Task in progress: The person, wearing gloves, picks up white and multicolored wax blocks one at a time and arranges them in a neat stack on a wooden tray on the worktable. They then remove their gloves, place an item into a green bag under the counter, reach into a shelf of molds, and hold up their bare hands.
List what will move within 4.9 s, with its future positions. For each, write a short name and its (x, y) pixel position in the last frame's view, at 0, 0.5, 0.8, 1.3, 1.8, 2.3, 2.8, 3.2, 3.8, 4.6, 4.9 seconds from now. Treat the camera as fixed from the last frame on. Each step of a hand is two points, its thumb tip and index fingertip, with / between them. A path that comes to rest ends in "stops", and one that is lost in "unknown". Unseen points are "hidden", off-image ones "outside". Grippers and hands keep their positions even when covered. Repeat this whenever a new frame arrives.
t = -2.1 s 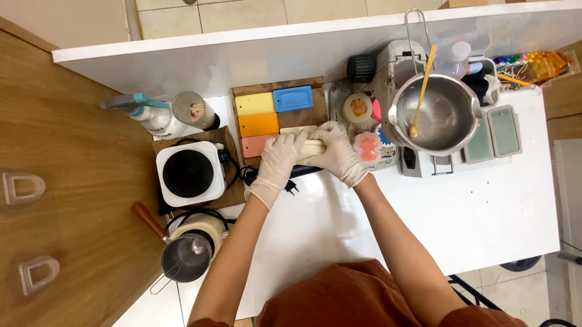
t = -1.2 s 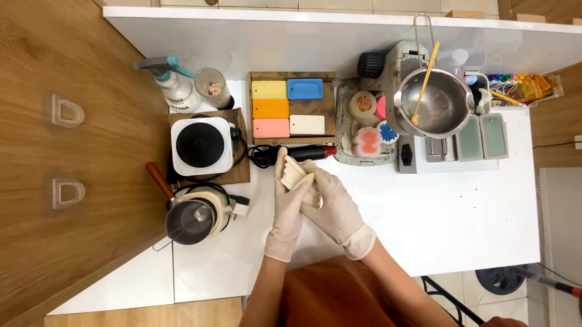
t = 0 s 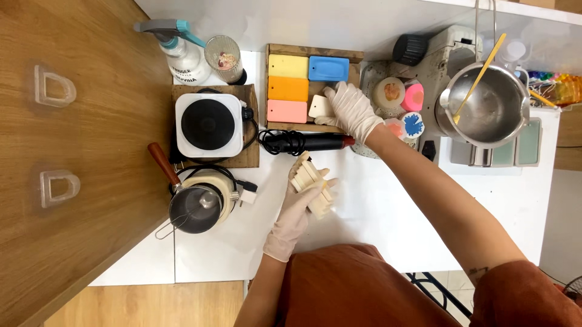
stack of white wax blocks: (311, 185) (309, 188) (327, 208) (338, 232) (343, 227) (334, 204) (339, 121) (330, 117) (329, 118) (335, 119) (336, 119)
single white wax block: (323, 107) (333, 160) (343, 200) hidden hidden hidden hidden hidden hidden hidden hidden
left hand: (318, 187)/(306, 156) (314, 183)/(300, 158) (334, 206)/(323, 174) (339, 224)/(331, 197) (334, 211)/(320, 196) (326, 191)/(311, 180) (326, 122)/(309, 108) (312, 137)/(299, 117) (330, 140)/(307, 111) (342, 126)/(334, 99) (341, 127)/(332, 100)
right hand: (317, 121)/(328, 90) (332, 158)/(343, 153) (338, 198)/(339, 191) (363, 287)/(370, 223) (352, 263)/(369, 213) (336, 228)/(347, 191) (340, 140)/(346, 108) (334, 132)/(335, 106) (332, 138)/(334, 103) (339, 133)/(346, 100) (352, 84)/(354, 80)

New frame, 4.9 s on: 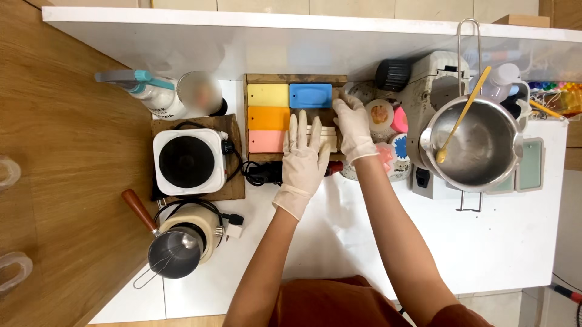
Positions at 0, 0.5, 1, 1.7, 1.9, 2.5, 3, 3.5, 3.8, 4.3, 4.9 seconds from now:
blue wax block: (310, 95) (305, 96) (294, 105) (335, 213) (383, 219) (413, 192) (385, 164) (366, 172) stops
yellow wax block: (268, 95) (268, 95) (268, 95) (268, 95) (268, 95) (268, 95) (268, 95) (268, 95) (268, 95) (268, 93) (318, 117)
left hand: (327, 145)/(316, 117) (327, 145)/(315, 117) (328, 148)/(313, 123) (333, 147)/(319, 117) (332, 146)/(321, 116) (329, 146)/(318, 117) (328, 145)/(316, 116) (333, 160)/(316, 123) (333, 156)/(317, 124) (339, 152)/(319, 122) (336, 151)/(318, 118)
right hand: (339, 97)/(341, 91) (316, 87)/(327, 94) (321, 93)/(323, 103) (361, 206)/(351, 205) (403, 221)/(391, 217) (420, 192)/(409, 186) (393, 160)/(397, 158) (310, 92)/(308, 88) (288, 82)/(297, 89) (280, 86)/(289, 85) (336, 117)/(331, 110)

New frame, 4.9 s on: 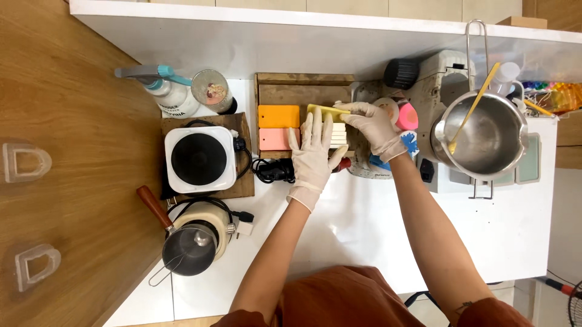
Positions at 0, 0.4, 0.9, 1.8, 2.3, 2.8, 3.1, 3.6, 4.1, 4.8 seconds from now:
stack of white wax blocks: (333, 135) (332, 136) (340, 132) (344, 129) (343, 133) (328, 138) (332, 140) (329, 141) (334, 141) (334, 142)
yellow wax block: (328, 113) (329, 122) hidden hidden hidden hidden hidden (326, 128) stops
pink wax block: (277, 139) (277, 139) (270, 139) (271, 135) (273, 141) (317, 108) (317, 118) (325, 122) stops
left hand: (345, 146)/(327, 114) (346, 146)/(329, 113) (338, 143)/(330, 122) (341, 161)/(333, 145) (305, 139)/(323, 126) (351, 151)/(330, 116) (348, 148)/(326, 122) (320, 135)/(304, 117) (325, 139)/(313, 113) (327, 138)/(320, 113)
right hand: (346, 113)/(340, 106) (345, 119)/(334, 115) (275, 143)/(280, 133) (275, 139)/(290, 125) (274, 144)/(281, 134) (314, 108)/(316, 100) (318, 119)/(318, 113) (345, 121)/(337, 118) (338, 121)/(335, 120) (338, 121)/(336, 119)

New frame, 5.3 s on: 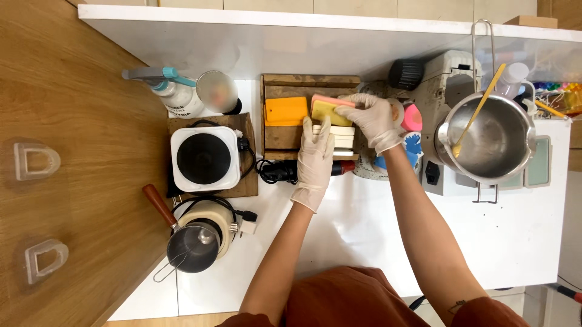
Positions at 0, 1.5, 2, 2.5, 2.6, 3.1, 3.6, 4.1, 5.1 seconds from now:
stack of white wax blocks: (337, 139) hidden hidden (343, 136) (340, 138) (339, 127) (336, 125) (336, 125) (337, 119)
yellow wax block: (331, 113) (286, 111) (282, 116) stops
pink wax block: (333, 101) (281, 98) (277, 101) (287, 103) stops
left hand: (332, 138)/(329, 116) (345, 152)/(326, 117) (343, 153)/(328, 119) (335, 150)/(332, 117) (333, 152)/(331, 120) (336, 147)/(330, 112) (347, 142)/(317, 102) (327, 127)/(311, 101) (330, 124)/(311, 95)
right hand: (339, 109)/(341, 100) (294, 98)/(301, 92) (283, 99)/(294, 97) (344, 137)/(361, 109) (340, 154)/(362, 117) (339, 152)/(363, 107) (347, 144)/(355, 114) (361, 127)/(357, 124) (361, 117)/(363, 105)

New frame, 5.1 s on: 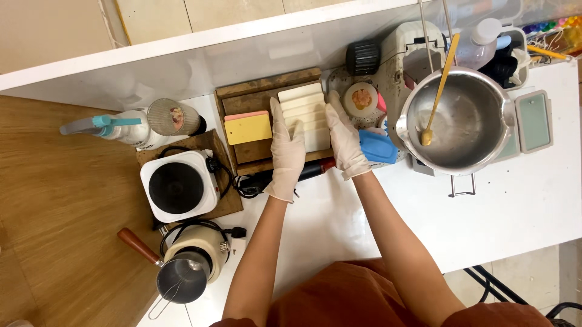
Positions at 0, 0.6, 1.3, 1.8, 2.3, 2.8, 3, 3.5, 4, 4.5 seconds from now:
yellow wax block: (248, 129) (248, 129) (248, 129) (248, 129) (242, 125) (241, 124) (242, 128) (242, 132) (240, 138) (271, 199)
pink wax block: (246, 115) (246, 115) (246, 115) (246, 115) (238, 111) (242, 120) (243, 120) (242, 125) (241, 130) (273, 193)
orange wax block: (190, 155) (190, 155) (190, 155) (190, 155) (190, 155) (190, 155) (190, 155) (189, 153) (180, 166) outside
left hand: (300, 122)/(273, 97) (295, 114)/(281, 96) (282, 108)/(274, 94) (288, 107)/(270, 92) (265, 195)/(265, 179) (256, 176)/(255, 163) (258, 181)/(256, 169) (257, 186)/(257, 174) (258, 184)/(258, 173) (280, 185)/(258, 161)
right hand: (329, 109)/(333, 94) (332, 106)/(333, 95) (359, 102)/(329, 87) (333, 102)/(333, 89) (251, 135)/(241, 93) (255, 130)/(252, 107) (250, 136)/(252, 110) (253, 144)/(252, 109) (251, 145)/(246, 118) (288, 210)/(286, 176)

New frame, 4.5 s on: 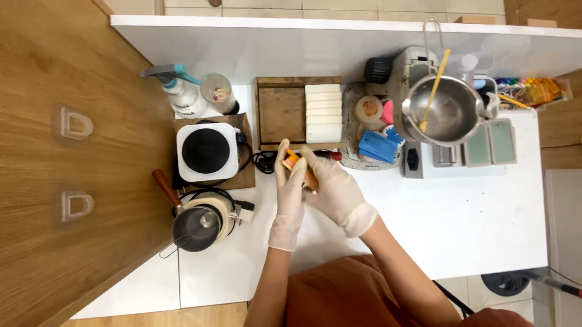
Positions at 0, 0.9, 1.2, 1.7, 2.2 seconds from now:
blue wax block: (377, 147) (368, 138) (364, 144) (349, 196) (348, 229)
yellow wax block: (293, 169) (321, 229) (321, 229) (327, 219) (330, 239)
pink wax block: (295, 165) (323, 225) (323, 227) (330, 216) (334, 235)
orange wax block: (297, 163) (327, 223) (328, 224) (333, 213) (338, 233)
left hand: (300, 162)/(283, 142) (326, 215)/(317, 196) (327, 214)/(316, 197) (333, 208)/(316, 186) (346, 226)/(335, 196)
right hand: (304, 183)/(308, 153) (375, 154)/(380, 126) (373, 156)/(370, 130) (358, 212)/(362, 188) (354, 257)/(352, 208)

